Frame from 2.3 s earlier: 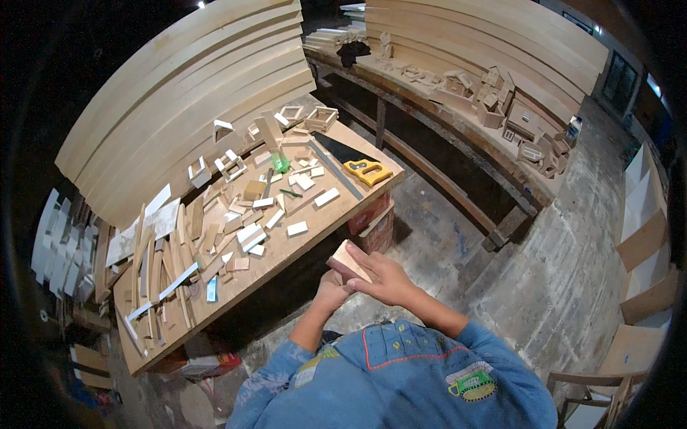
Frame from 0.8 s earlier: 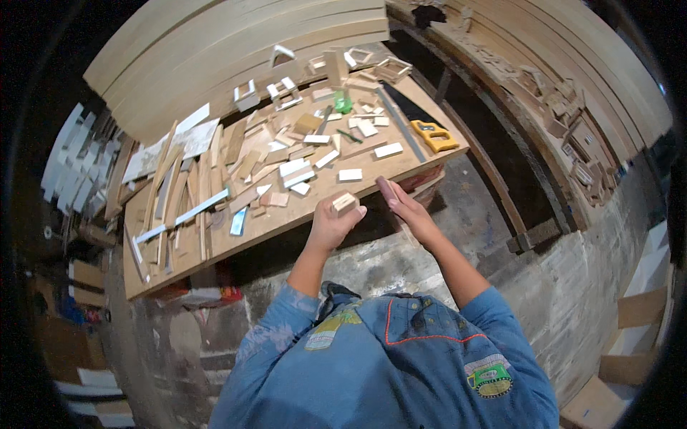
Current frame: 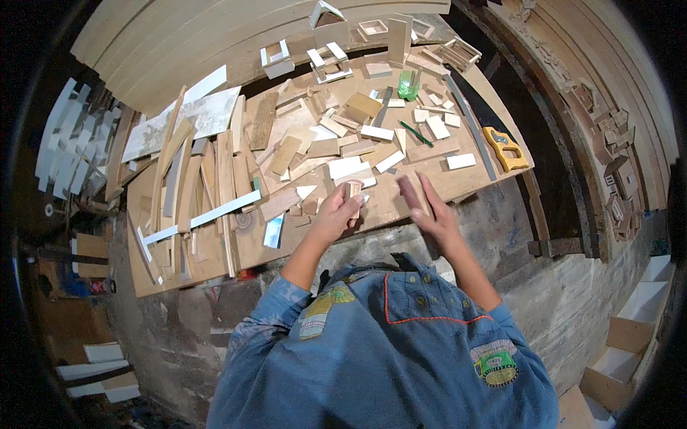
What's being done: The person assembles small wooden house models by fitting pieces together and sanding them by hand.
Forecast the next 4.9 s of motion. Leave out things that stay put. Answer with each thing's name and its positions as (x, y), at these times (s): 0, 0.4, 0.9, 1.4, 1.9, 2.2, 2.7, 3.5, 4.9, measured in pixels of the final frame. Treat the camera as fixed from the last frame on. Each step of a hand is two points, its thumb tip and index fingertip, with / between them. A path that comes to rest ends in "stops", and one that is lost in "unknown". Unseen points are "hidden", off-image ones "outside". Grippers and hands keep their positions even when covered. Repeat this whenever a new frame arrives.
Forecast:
wooden sanding block with maroon sandpaper: (413, 197) (412, 131) (419, 122) (440, 132) (454, 127) stops
small square plywood piece: (353, 196) (343, 201) (361, 186) (328, 195) (370, 182) (403, 166) (415, 167) (410, 149) (402, 143)
rectangular yellowish plywood panel: (353, 175) (353, 175) (353, 175) (353, 175) (353, 175) (353, 175) (359, 177) (373, 167) (392, 160)
left hand: (361, 197)/(362, 188) (340, 185)/(357, 187) (351, 183)/(349, 175) (328, 194)/(323, 189) (370, 189)/(364, 185) (336, 194)/(318, 187) (360, 197)/(349, 166) (376, 175)/(364, 154) (401, 170)/(375, 155)
right hand: (408, 216)/(419, 176) (409, 146)/(421, 111) (424, 138)/(427, 108) (452, 149)/(443, 115) (383, 189)/(370, 171) (393, 181)/(393, 166) (406, 177)/(404, 167) (405, 157)/(406, 145) (407, 157)/(391, 135)

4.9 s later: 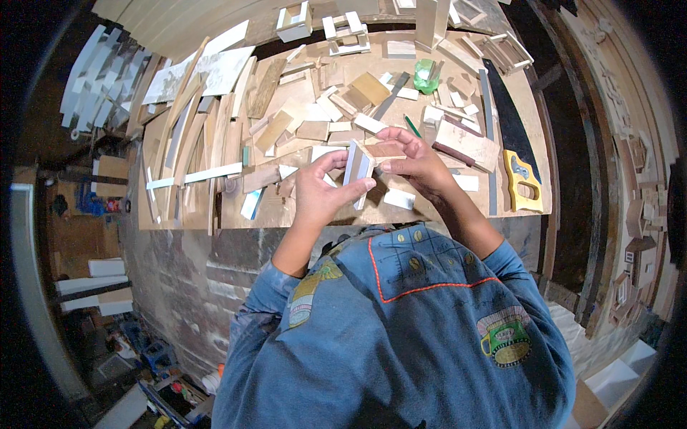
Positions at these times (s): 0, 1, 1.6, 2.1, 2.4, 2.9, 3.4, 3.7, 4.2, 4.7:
small square plywood piece: (384, 151) (405, 152) (353, 158) (358, 159) (366, 148) (370, 146) (371, 145) (367, 145) (371, 144) (371, 137)
thin wooden glue stick: (433, 71) (433, 71) (433, 71) (429, 75) (431, 73) (434, 66) (437, 66) (440, 66) (404, 104) (396, 111)
left hand: (371, 183)/(352, 157) (363, 184)/(344, 151) (327, 148)/(353, 143) (360, 160)/(358, 145) (379, 163)/(365, 139) (379, 159)/(365, 135) (381, 159)/(366, 136) (380, 157)/(367, 134) (393, 156)/(373, 128) (385, 152)/(366, 128)
right hand: (382, 170)/(377, 138) (400, 169)/(400, 136) (441, 66)/(448, 56) (431, 70)/(431, 67) (430, 71)/(428, 66) (435, 66)/(432, 61) (439, 66)/(435, 59) (448, 57)/(444, 48) (433, 94)/(423, 88) (440, 112)/(432, 109)

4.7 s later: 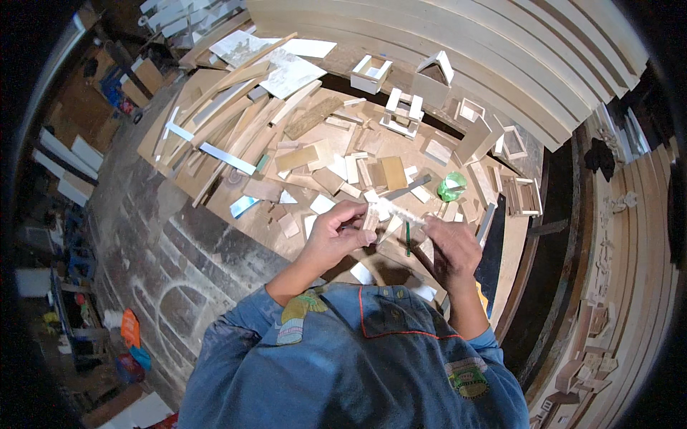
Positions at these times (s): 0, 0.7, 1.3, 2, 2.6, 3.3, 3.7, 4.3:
small square plywood piece: (371, 219) (363, 218) (374, 219) (370, 219) (366, 218) (356, 209) (352, 209) (364, 215)
thin wooden glue stick: (403, 213) (457, 184) (454, 187) (401, 208) (398, 212) (454, 185) stops
left hand: (375, 237)/(372, 209) (366, 236)/(364, 209) (376, 237)/(371, 206) (373, 235)/(368, 205) (374, 230)/(367, 205) (345, 211)/(356, 196) (341, 212)/(350, 197) (356, 230)/(351, 206)
right hand: (436, 230)/(431, 225) (461, 180)/(462, 181) (478, 188)/(473, 185) (427, 225)/(422, 211) (417, 237)/(412, 224) (464, 186)/(463, 180) (454, 186)/(458, 175) (365, 232)/(370, 203)

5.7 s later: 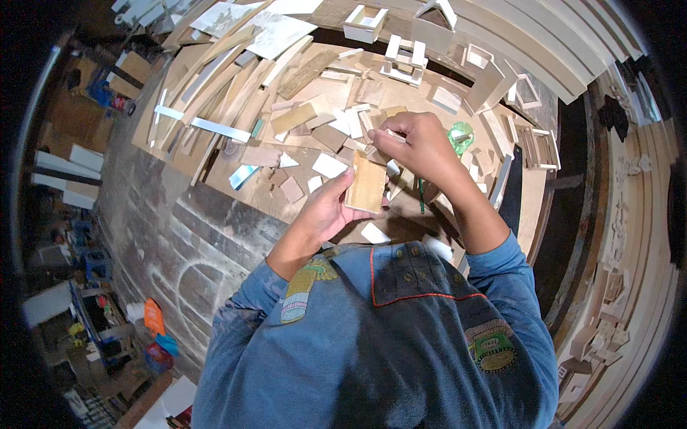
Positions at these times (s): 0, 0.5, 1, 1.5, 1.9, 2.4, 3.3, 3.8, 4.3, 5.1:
small square plywood piece: (384, 144) (380, 149) (381, 151) (382, 150) (376, 143) (346, 138) (278, 183) (306, 207) (320, 226) (327, 217)
rectangular yellowish plywood panel: (366, 184) (370, 186) (373, 189) (376, 188) (371, 182) (346, 171) (298, 204) (318, 228) (331, 236) (333, 231)
white rectangular wood block: (375, 234) (375, 234) (375, 234) (375, 234) (375, 234) (375, 234) (372, 235) (351, 246) (350, 248) (389, 228)
left hand: (346, 166)/(375, 170) (351, 167)/(377, 172) (355, 170)/(379, 173) (360, 172)/(381, 171) (354, 166)/(379, 167) (321, 162)/(354, 152) (290, 222)/(291, 177) (309, 248)/(314, 199) (319, 256)/(319, 212) (322, 236)/(322, 209)
right hand: (375, 135)/(384, 134) (375, 143)/(381, 140) (378, 146)/(381, 141) (379, 145)/(382, 141) (375, 137)/(382, 124) (410, 151)/(410, 128) (371, 249)/(373, 210) (344, 259)/(350, 214) (345, 257)/(344, 229) (391, 244)/(394, 214)

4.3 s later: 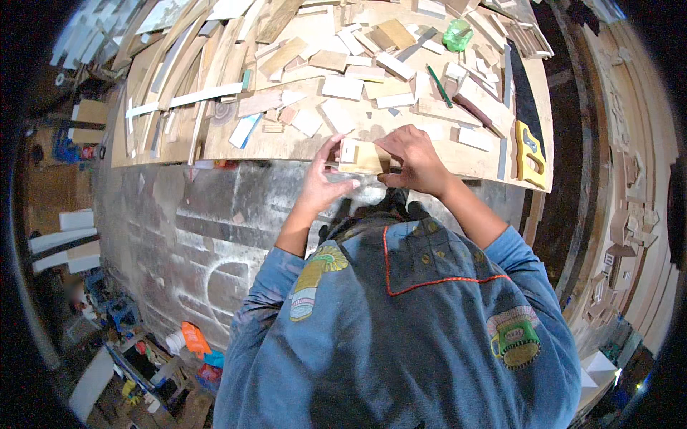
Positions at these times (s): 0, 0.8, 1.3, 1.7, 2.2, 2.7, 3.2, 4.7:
white rectangular wood block: (391, 161) (421, 132) (410, 131) (370, 140) (364, 140) (363, 140) (361, 141) hidden
left hand: (358, 185)/(343, 137) (351, 166)/(342, 137) stops
right hand: (385, 177)/(377, 145) (426, 151)/(420, 119) (417, 146)/(413, 123) (374, 155)/(371, 130) (370, 154)/(368, 133) (368, 156)/(363, 129) (366, 155)/(356, 135) (389, 159)/(384, 133)

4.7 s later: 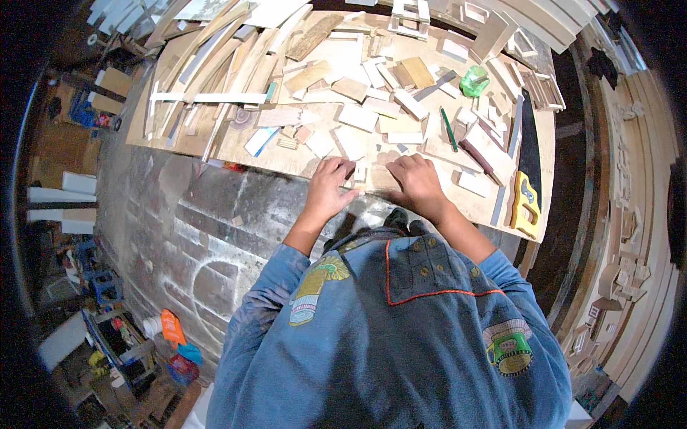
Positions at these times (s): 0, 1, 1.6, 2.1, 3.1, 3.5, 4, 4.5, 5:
small pale wood block: hidden hidden hidden (472, 112) (375, 174) (373, 173) (368, 173) (367, 173) (453, 135)
left hand: (358, 192)/(353, 165) (359, 195)/(352, 167) (349, 200)/(350, 167) (355, 199)/(350, 167) (362, 194)/(358, 162) (358, 184)/(345, 149) (361, 170)/(340, 131) (360, 173)/(338, 133) (346, 180)/(329, 147)
right hand: (391, 192)/(391, 167) (391, 114)/(392, 102) (511, 119)/(514, 116) (471, 119)/(473, 102) (381, 189)/(377, 161) (376, 188)/(374, 162) (373, 190)/(371, 161) (370, 191)/(369, 161) (449, 148)/(460, 133)

